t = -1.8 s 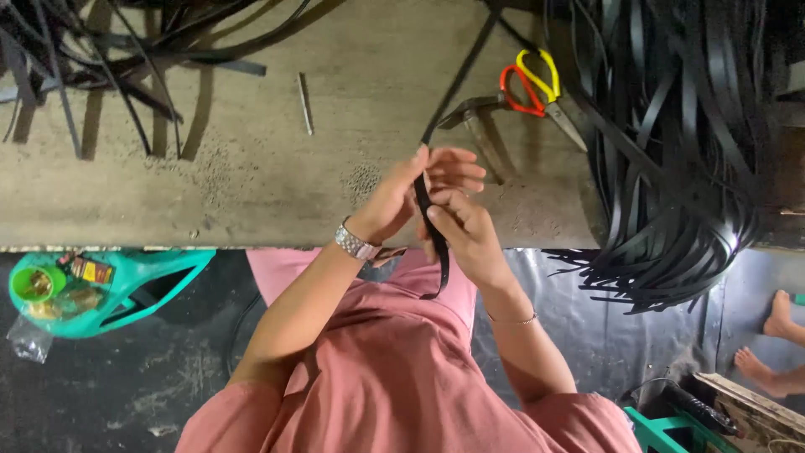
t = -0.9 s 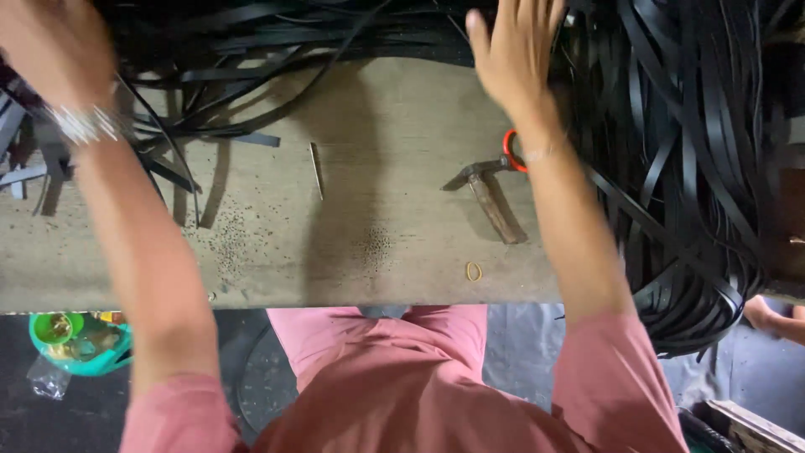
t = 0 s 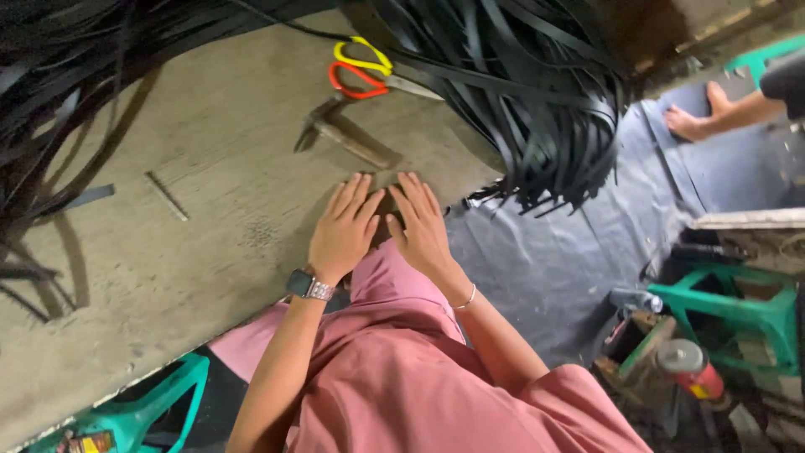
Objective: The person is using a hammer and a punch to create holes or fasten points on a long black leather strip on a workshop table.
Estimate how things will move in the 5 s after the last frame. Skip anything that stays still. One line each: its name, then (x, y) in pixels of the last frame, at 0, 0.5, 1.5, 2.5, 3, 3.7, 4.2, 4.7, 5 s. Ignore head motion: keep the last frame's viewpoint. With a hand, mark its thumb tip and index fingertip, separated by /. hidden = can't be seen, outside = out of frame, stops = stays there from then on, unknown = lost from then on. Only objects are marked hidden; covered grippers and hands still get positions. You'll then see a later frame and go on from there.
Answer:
long black leather strip: hidden hidden hidden (499, 65) (499, 65) (471, 121) (287, 167) (198, 194) (156, 191)
yellow rubber band: (384, 211) (384, 211) hidden (450, 167) hidden hidden (409, 179) stops
left hand: (377, 214)/(382, 189) (358, 198)/(365, 177) (397, 207)/(407, 200) (464, 186)/(476, 186) (459, 190)/(470, 192) (432, 189)/(443, 203) (285, 262)/(296, 264) (280, 275)/(294, 274) (285, 272)/(296, 277)
right hand: (390, 213)/(392, 186) (417, 214)/(426, 187) (463, 181)/(458, 166) (543, 187)/(547, 179) (610, 113)/(615, 97) (444, 206)/(435, 213) (322, 213)/(307, 203) (210, 218)/(197, 218) (183, 207)/(176, 208)

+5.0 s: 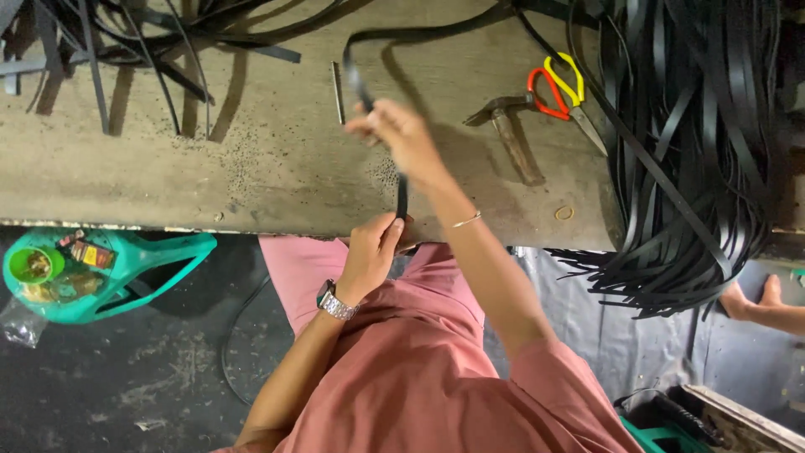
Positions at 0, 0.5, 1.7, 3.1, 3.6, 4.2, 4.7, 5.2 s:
thin metal punch: (338, 93) (338, 93) (338, 93) (379, 157) (383, 165) (387, 167) (396, 169) (398, 173)
long black leather strip: (358, 86) (372, 118) (404, 120) stops
left hand: (398, 222)/(399, 231) (396, 201)/(379, 185) (352, 149)/(348, 144) (386, 156)/(391, 163) (390, 165)/(391, 165) (395, 169)/(393, 170) (399, 176)/(400, 182) (400, 176)/(401, 182)
right hand: (369, 114)/(356, 110) (400, 125)/(393, 108) (384, 223)/(390, 147) (388, 206)/(399, 143) (388, 207)/(397, 144) (388, 207)/(397, 145) (400, 197)/(406, 149) (503, 151)/(517, 147)

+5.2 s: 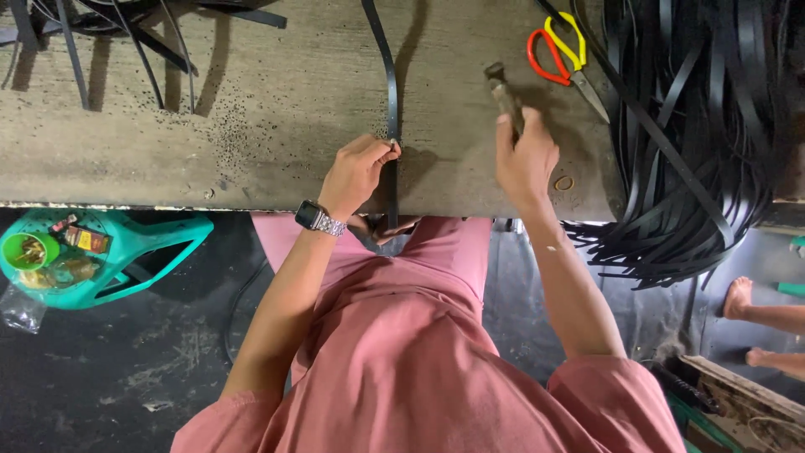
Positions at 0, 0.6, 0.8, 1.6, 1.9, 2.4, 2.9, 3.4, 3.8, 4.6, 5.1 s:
wooden-handled hammer: (507, 106) (438, 156) (438, 157) (488, 157) (522, 115) (513, 118) (513, 118) (513, 118) (513, 118) (484, 147) (481, 139)
thin metal punch: (392, 146) (398, 153) (397, 156) (404, 149) (398, 149) (398, 150) (376, 124) (382, 125) (389, 127) (393, 140) (393, 143)
left hand: (394, 149)/(395, 155) (404, 158)/(396, 162) (401, 159)/(400, 164) (404, 155)/(404, 155) (399, 152)/(409, 143) (402, 149)/(397, 157) (380, 119)/(383, 121) (385, 120)/(389, 122) (397, 128)/(395, 135) (399, 142)/(395, 146) (402, 143)/(396, 151)
right hand: (501, 121)/(515, 117) (437, 180)/(459, 180) (438, 180)/(457, 183) (471, 183)/(496, 183) (517, 132)/(536, 117) (395, 165)/(400, 144) (393, 172)/(397, 139) (393, 172)/(399, 141) (391, 172)/(402, 141) (454, 165)/(478, 171) (437, 173)/(456, 170)

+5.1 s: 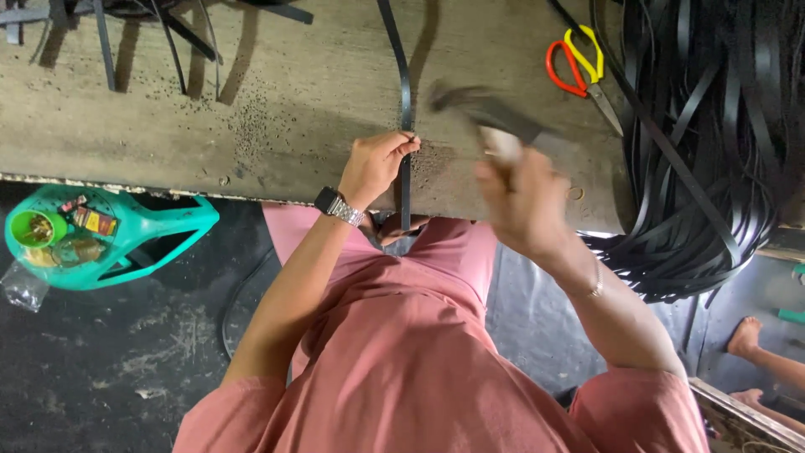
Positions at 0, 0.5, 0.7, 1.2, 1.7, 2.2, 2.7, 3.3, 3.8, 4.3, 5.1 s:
wooden-handled hammer: (501, 141) (524, 121) (526, 120) (526, 120) (526, 120) (526, 120) (526, 120) (518, 118) (449, 126) (455, 124) (537, 122)
thin metal punch: (411, 141) (413, 138) (414, 139) (405, 127) (394, 110) (396, 109) (403, 115) (408, 121) (409, 124) (411, 125) (416, 122)
left hand: (419, 142)/(412, 148) (417, 143)/(412, 146) (419, 139)/(417, 140) (413, 124)/(406, 132) (398, 103)/(393, 113) (404, 104)/(394, 116) (411, 118)/(402, 121) (417, 121)/(409, 128) (417, 128)/(405, 133) (414, 130)/(406, 134) (420, 126)/(420, 120)
right hand: (453, 173)/(472, 171) (516, 143)/(536, 138) (507, 137)/(526, 113) (410, 152)/(418, 137) (404, 154)/(418, 137) (406, 153)/(421, 138) (404, 155)/(419, 136) (515, 138)/(531, 131) (448, 153)/(467, 157) (456, 161)/(475, 174) (421, 142)/(423, 125)

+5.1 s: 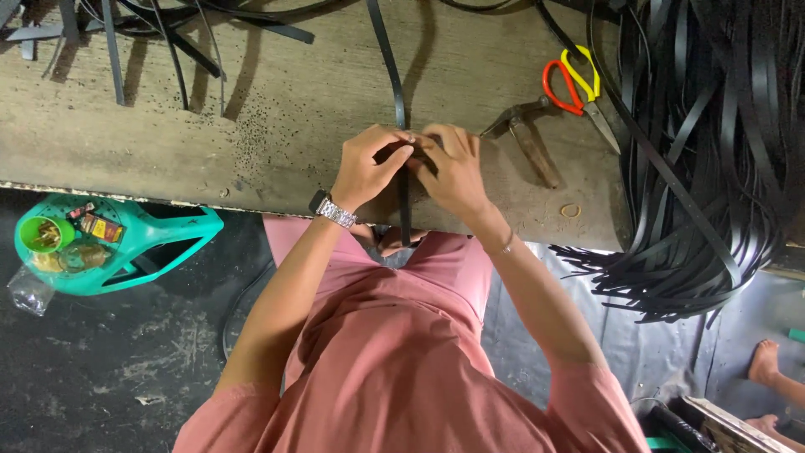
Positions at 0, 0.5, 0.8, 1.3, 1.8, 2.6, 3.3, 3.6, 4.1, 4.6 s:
wooden-handled hammer: (528, 140) (528, 140) (528, 140) (528, 140) (528, 140) (528, 140) (528, 140) (525, 135) (480, 160) (622, 179)
thin metal punch: (409, 140) (386, 129) (371, 117) (386, 134) (390, 133) (393, 135) (401, 142) stops
left hand: (413, 144)/(412, 138) (370, 112)/(377, 113) (373, 110)/(374, 110) (391, 130)/(392, 131) (394, 130)/(395, 131) (401, 134)/(400, 137) (407, 141)/(403, 146) (408, 144)/(404, 150) (407, 148)/(402, 158) (407, 150)/(403, 157)
right hand: (415, 159)/(416, 142) (396, 164)/(404, 144) (396, 171)/(403, 130) (392, 185)/(406, 149) (392, 184)/(408, 149) (392, 184)/(407, 144) (420, 167)/(432, 131) (526, 156)/(547, 150) (460, 188)/(476, 193) (444, 191)/(467, 198)

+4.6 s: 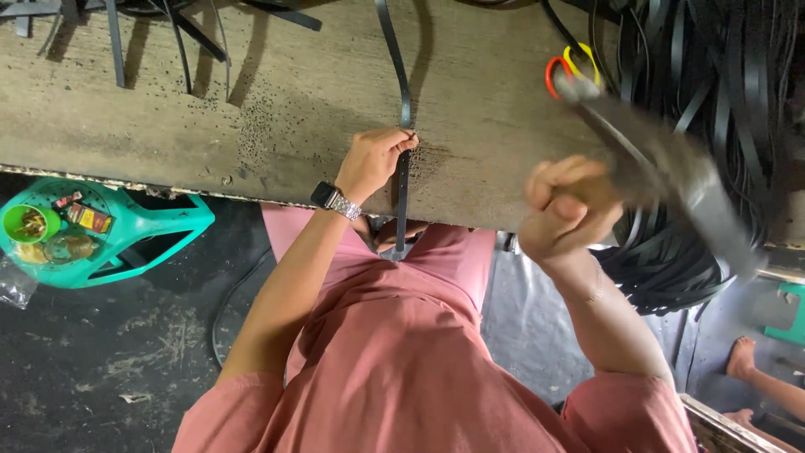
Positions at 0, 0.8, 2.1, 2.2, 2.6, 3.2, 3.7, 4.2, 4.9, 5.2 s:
wooden-handled hammer: (629, 170) (530, 126) (530, 126) (530, 126) (530, 126) (530, 126) (523, 121) (448, 138) (461, 143) (492, 146)
thin metal punch: (410, 137) (415, 131) (391, 126) (392, 125) (394, 123) (402, 130) (403, 135) (405, 139) stops
left hand: (415, 140)/(411, 147) (411, 135)/(420, 127) (394, 121)/(399, 124) (397, 121)/(401, 123) (400, 121)/(403, 122) (411, 134)/(406, 141) (413, 138)/(407, 145) (411, 141)/(404, 149) stops
right hand: (454, 180)/(476, 189) (466, 146)/(468, 139) (398, 172)/(413, 142) (398, 172)/(412, 142) (399, 171)/(414, 142) (403, 171)/(416, 138) (519, 138)/(536, 136) (443, 169)/(464, 174) (458, 161)/(477, 169) (483, 176)/(497, 187)

